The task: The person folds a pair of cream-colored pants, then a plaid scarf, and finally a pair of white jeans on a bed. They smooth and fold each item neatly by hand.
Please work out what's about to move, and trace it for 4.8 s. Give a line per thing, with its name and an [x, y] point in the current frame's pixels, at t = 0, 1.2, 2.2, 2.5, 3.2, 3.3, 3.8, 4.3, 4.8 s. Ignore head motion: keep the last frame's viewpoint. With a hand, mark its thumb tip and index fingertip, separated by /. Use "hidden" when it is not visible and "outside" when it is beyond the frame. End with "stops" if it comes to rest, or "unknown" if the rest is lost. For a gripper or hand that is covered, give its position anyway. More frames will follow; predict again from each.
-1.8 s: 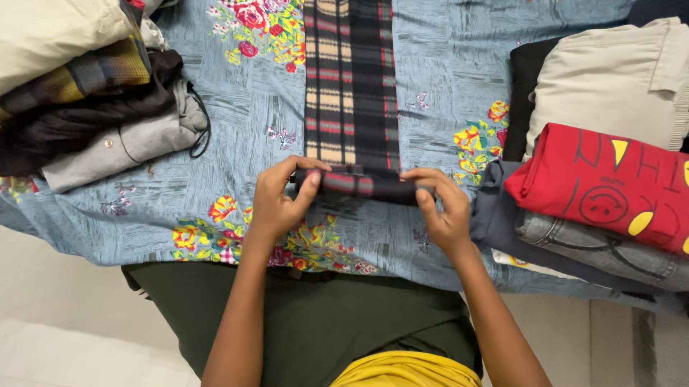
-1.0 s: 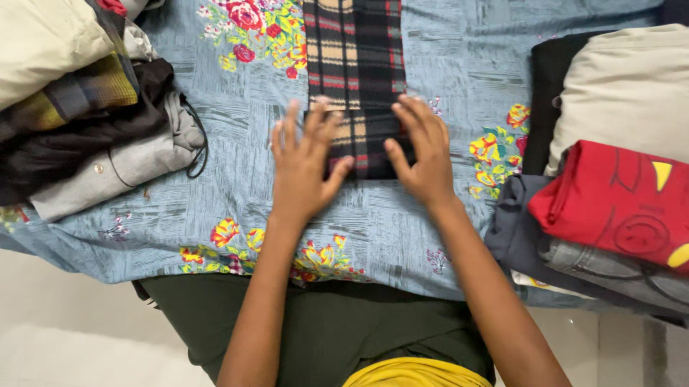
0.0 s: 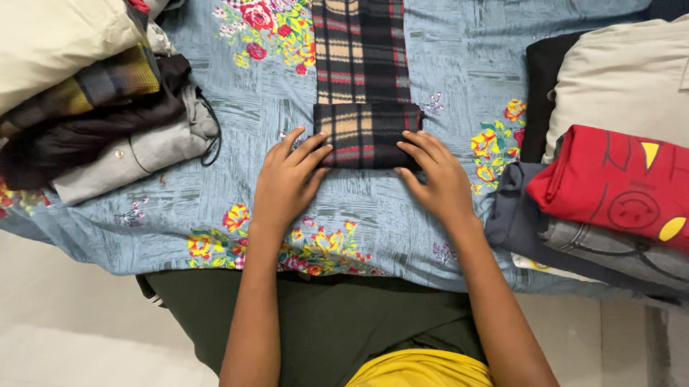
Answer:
plaid scarf: [364, 110] [366, 118] [359, 130] [360, 153] [364, 153] [366, 149] [364, 143] [368, 138] [361, 145]
left hand: [326, 171]/[328, 148] [333, 146]/[297, 102] [329, 200]/[324, 167] [312, 225]/[334, 189] [322, 214]/[328, 192] [325, 201]/[322, 189] [325, 173]/[303, 169] [338, 199]/[338, 156] [334, 185]/[330, 158]
right hand: [398, 172]/[401, 144] [407, 103]/[403, 111] [406, 185]/[398, 158] [413, 234]/[397, 202] [403, 221]/[406, 194] [404, 200]/[411, 182] [404, 166]/[420, 163] [402, 152]/[417, 136] [411, 195]/[414, 155]

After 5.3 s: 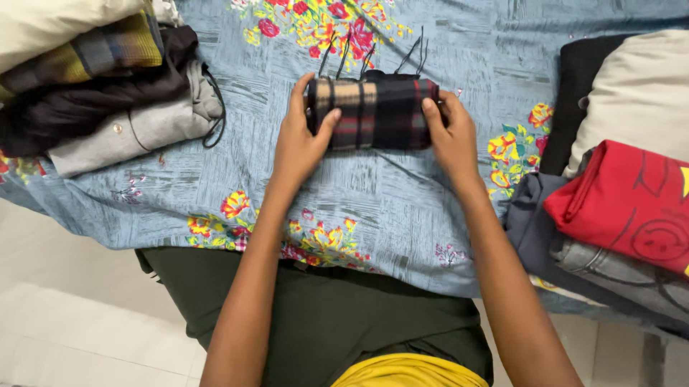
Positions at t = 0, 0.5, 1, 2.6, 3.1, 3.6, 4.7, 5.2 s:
plaid scarf: [372, 112] [364, 106] [363, 122] outside stops
left hand: [340, 115]/[310, 74] [326, 101]/[297, 74] [321, 113]/[315, 84] [345, 133]/[340, 123] [345, 134]/[340, 124] [335, 113]/[335, 101] outside outside
right hand: [425, 104]/[428, 102] [399, 109]/[423, 86] [404, 121]/[409, 87] outside [353, 71]/[376, 33] [334, 68]/[347, 39] [340, 77]/[354, 50] [338, 70]/[377, 32]

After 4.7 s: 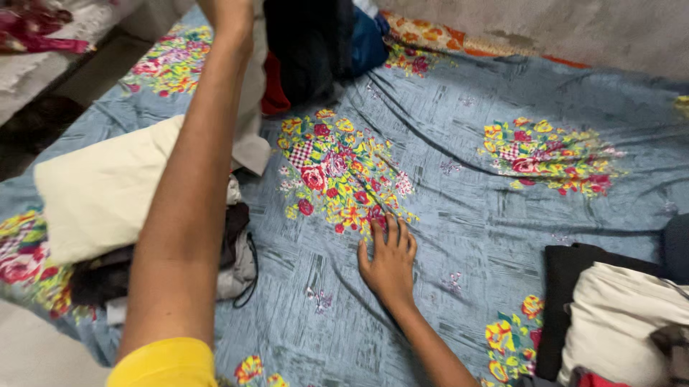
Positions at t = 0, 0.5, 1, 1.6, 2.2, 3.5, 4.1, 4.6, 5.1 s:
white jeans: [250, 97] [278, 29] [417, 183] [528, 386] [402, 284] [403, 300] [465, 221] [400, 162] [399, 158]
left hand: outside outside outside [399, 339]/[420, 318] [432, 202]/[433, 178] [376, 247]/[336, 210] [370, 141]/[364, 113] [384, 173]/[374, 148] [383, 171]/[375, 149]
right hand: [363, 244]/[376, 222] [361, 240]/[397, 212] [439, 258]/[497, 205] [575, 245]/[602, 225] [454, 254]/[497, 238] [463, 256]/[495, 246] [600, 192]/[635, 184] [444, 185]/[457, 169] [445, 185]/[453, 170]

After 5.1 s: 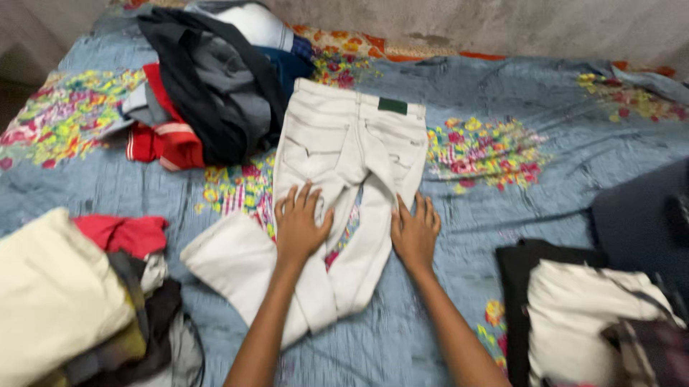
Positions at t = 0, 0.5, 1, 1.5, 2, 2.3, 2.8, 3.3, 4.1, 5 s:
white jeans: [342, 199] [335, 220] [331, 258] [341, 248] [347, 237] [360, 235] [357, 244] [370, 276] [331, 351] outside
left hand: [330, 212]/[318, 190] [330, 254]/[308, 225] [313, 348]/[286, 322] [320, 348]/[293, 319] [318, 303]/[307, 295] [315, 267]/[307, 271] [304, 288]/[319, 288] [308, 381]/[319, 351] outside outside
right hand: [393, 213]/[398, 195] [360, 324]/[376, 293] [359, 334]/[374, 304] [369, 314]/[365, 299] [369, 318]/[367, 294] [360, 323]/[358, 297] [357, 343]/[369, 294] [425, 330]/[419, 326] outside outside

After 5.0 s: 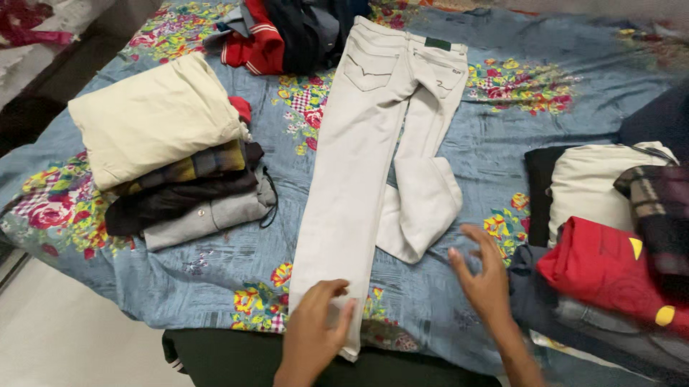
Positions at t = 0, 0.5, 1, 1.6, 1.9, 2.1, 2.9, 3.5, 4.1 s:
white jeans: [377, 161] [391, 160] [397, 166] [401, 174] [401, 186] [393, 198] [386, 189] [378, 170] [374, 154]
left hand: [350, 302]/[342, 285] [399, 276]/[384, 245] [444, 270]/[452, 273] [410, 291]/[412, 271] [401, 300]/[388, 272] [359, 316]/[350, 287] [413, 312]/[392, 291] [405, 217]/[380, 182] [422, 166]/[406, 158]
right hand: [455, 255]/[465, 233] [438, 222]/[449, 212] [436, 251]/[430, 220] [463, 320]/[478, 301] [405, 382]/[380, 366] [406, 362]/[399, 342] [413, 276]/[394, 261] [378, 256]/[365, 249] [460, 148]/[458, 144]

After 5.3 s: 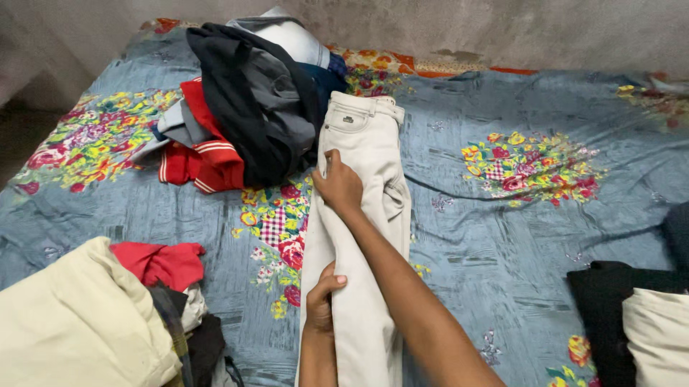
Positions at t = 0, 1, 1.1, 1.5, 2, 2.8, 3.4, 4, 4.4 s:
white jeans: [361, 231] [384, 318] [385, 333] outside outside [367, 346] outside outside outside
left hand: [338, 279]/[355, 256] [315, 304]/[340, 281] [330, 337]/[349, 317] outside/[293, 332] outside outside outside outside outside
right hand: [313, 171]/[327, 155] outside outside outside outside outside outside outside outside

